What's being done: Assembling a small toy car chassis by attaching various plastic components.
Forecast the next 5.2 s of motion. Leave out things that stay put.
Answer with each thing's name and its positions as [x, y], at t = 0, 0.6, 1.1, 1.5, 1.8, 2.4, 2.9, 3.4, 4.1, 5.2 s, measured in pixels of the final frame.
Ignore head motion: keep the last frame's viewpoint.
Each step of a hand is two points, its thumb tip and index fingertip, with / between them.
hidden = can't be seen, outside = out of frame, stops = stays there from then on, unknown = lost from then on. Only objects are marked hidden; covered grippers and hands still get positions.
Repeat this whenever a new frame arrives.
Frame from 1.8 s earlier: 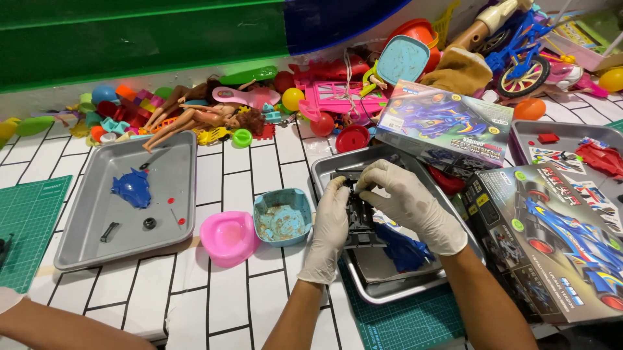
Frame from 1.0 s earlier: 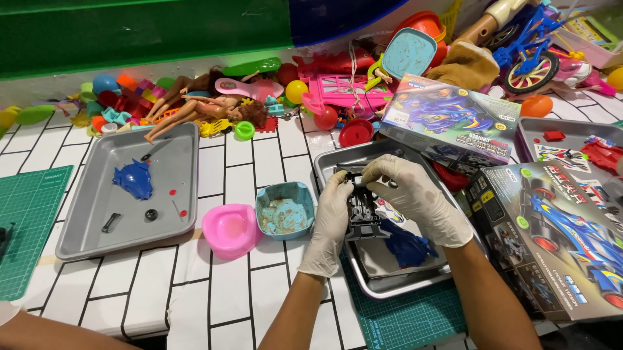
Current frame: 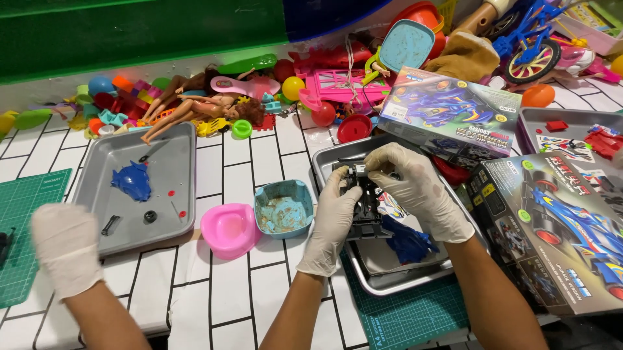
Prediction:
left hand: [358, 191]/[349, 166] [364, 191]/[357, 168] [342, 179]/[337, 173] [341, 180]/[342, 173] [340, 176]/[341, 172] [346, 176]/[345, 171] [344, 176]/[345, 173] [345, 177]/[345, 174] [342, 179]/[346, 176] [346, 183]/[349, 173]
right hand: [365, 173]/[368, 168] [366, 175]/[369, 172] [359, 177]/[363, 176] [358, 177]/[361, 178] [356, 178]/[357, 170] [358, 179]/[361, 165] [357, 182]/[362, 170] [358, 184]/[364, 174] [357, 184]/[358, 172] [362, 181]/[362, 175]

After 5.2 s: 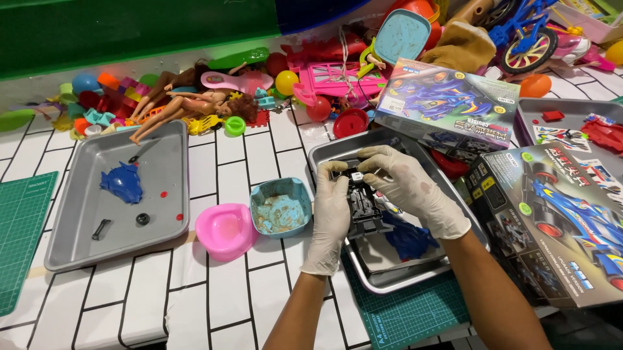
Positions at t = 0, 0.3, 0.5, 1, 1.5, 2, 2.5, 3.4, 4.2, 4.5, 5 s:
black toy car chassis: [361, 201] [363, 201] [362, 201] [364, 197] [364, 191] [362, 192] [362, 195] [360, 199] [362, 196] [359, 195] [344, 182]
left hand: [345, 180]/[348, 170] [348, 177]/[324, 154] [342, 178]/[334, 160] [360, 177]/[347, 158] [350, 169]/[347, 155] [352, 173]/[346, 153] [348, 173]/[346, 160] [357, 173]/[350, 158] [348, 173]/[341, 162] [362, 176]/[348, 159] [350, 171]/[328, 154]
right hand: [362, 176]/[361, 170] [364, 177]/[363, 168] [364, 180]/[365, 172] [365, 174]/[369, 156] [363, 173]/[366, 154] [362, 173]/[364, 155] [360, 175]/[362, 158] [362, 173]/[366, 148] [367, 167]/[368, 146] [373, 164]/[378, 134] [391, 194]/[391, 191]

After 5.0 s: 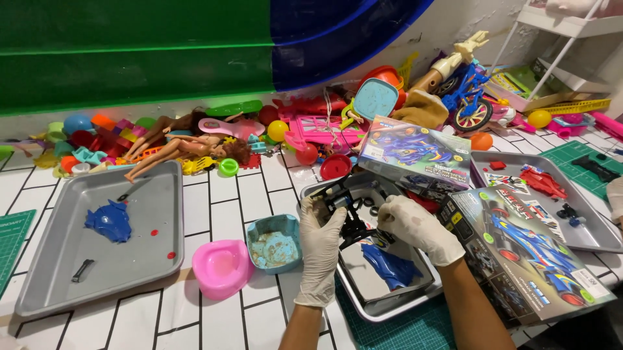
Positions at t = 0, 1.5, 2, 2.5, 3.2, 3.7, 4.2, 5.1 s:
black toy car chassis: [342, 214] [313, 210] [315, 212] [307, 214] [334, 220] [372, 240] stops
left hand: [347, 204]/[327, 189] [305, 196]/[286, 193] [308, 197]/[288, 192] [297, 199]/[276, 195] [328, 206]/[313, 197] [372, 233]/[361, 210] [360, 214]/[357, 205] [346, 205]/[348, 205]
right hand: [379, 227]/[379, 224] [351, 219]/[351, 215] [352, 224]/[355, 223] [341, 229]/[339, 225] [356, 202]/[354, 201] [374, 188]/[375, 185] [361, 207]/[360, 206] [356, 211]/[352, 204]

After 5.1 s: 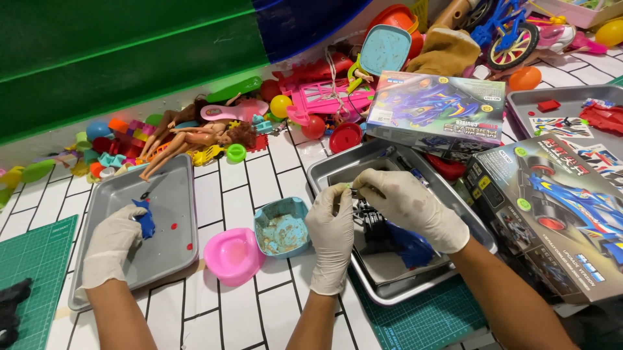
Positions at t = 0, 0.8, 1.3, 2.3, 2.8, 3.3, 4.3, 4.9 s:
thin metal axle with small green gear: [350, 188] [350, 183] [355, 172] [346, 186] stops
left hand: [345, 187]/[347, 187] [350, 187]/[344, 172] [355, 187]/[341, 166] [346, 189]/[345, 174] [345, 186]/[345, 173] [345, 188]/[343, 180] [349, 187]/[347, 171] [344, 189]/[339, 175]
right hand: [360, 191]/[356, 183] [355, 182]/[354, 175] [366, 173]/[361, 173] [352, 182]/[351, 186] [359, 184]/[352, 175] [355, 186]/[357, 188] [355, 181]/[357, 183] [362, 182]/[361, 180]

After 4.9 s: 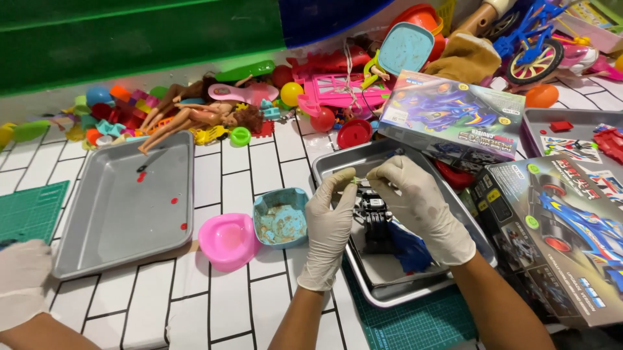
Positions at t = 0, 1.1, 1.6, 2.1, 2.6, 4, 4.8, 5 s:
black toy car chassis: [376, 222] [376, 222] [376, 222] [376, 222] [407, 233] [375, 221] stops
thin metal axle with small green gear: [357, 181] [369, 203] [370, 201] [370, 199] [369, 197] [354, 182] stops
left hand: [355, 185]/[352, 170] [367, 213]/[365, 202] [368, 207]/[367, 200] [350, 199]/[358, 192] [361, 186]/[351, 171] [355, 190]/[352, 171] [352, 185]/[346, 168] [351, 185]/[344, 169]
right hand: [372, 180]/[372, 178] [376, 201]/[377, 202] [379, 199]/[377, 196] [377, 203]/[373, 203] [377, 182]/[384, 186] [379, 181]/[369, 175] [383, 173]/[382, 166] [384, 175]/[385, 166]

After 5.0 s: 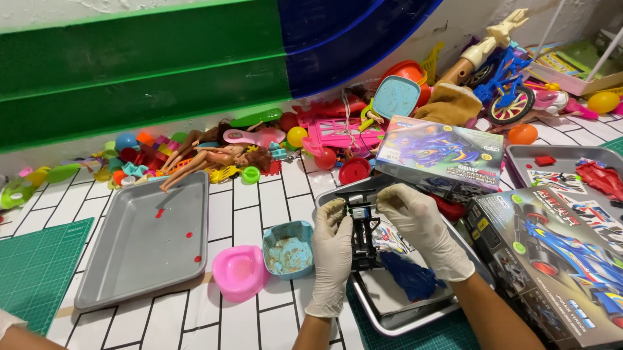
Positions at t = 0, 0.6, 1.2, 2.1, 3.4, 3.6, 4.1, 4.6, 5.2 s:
black toy car chassis: [362, 233] [364, 234] [375, 232] [380, 233] [368, 231] [369, 230] [356, 225] [331, 219] [331, 221]
thin metal axle with small green gear: [349, 211] [351, 211] [359, 213] [358, 216] [355, 212] [356, 212] [342, 207] [314, 203] [314, 204]
left hand: [349, 216]/[342, 202] [352, 216]/[345, 203] [357, 218]/[354, 205] [349, 214]/[353, 215] [359, 220]/[348, 201] [359, 220]/[349, 201] [345, 215]/[334, 198] [320, 212]/[306, 201] [320, 213]/[307, 201]
right hand: [379, 206]/[379, 199] [384, 204]/[374, 201] [381, 205]/[384, 199] [379, 207]/[377, 201] [381, 204]/[383, 207] [377, 208]/[380, 206] [380, 202]/[380, 198] [398, 213]/[395, 210] [367, 237]/[370, 235]

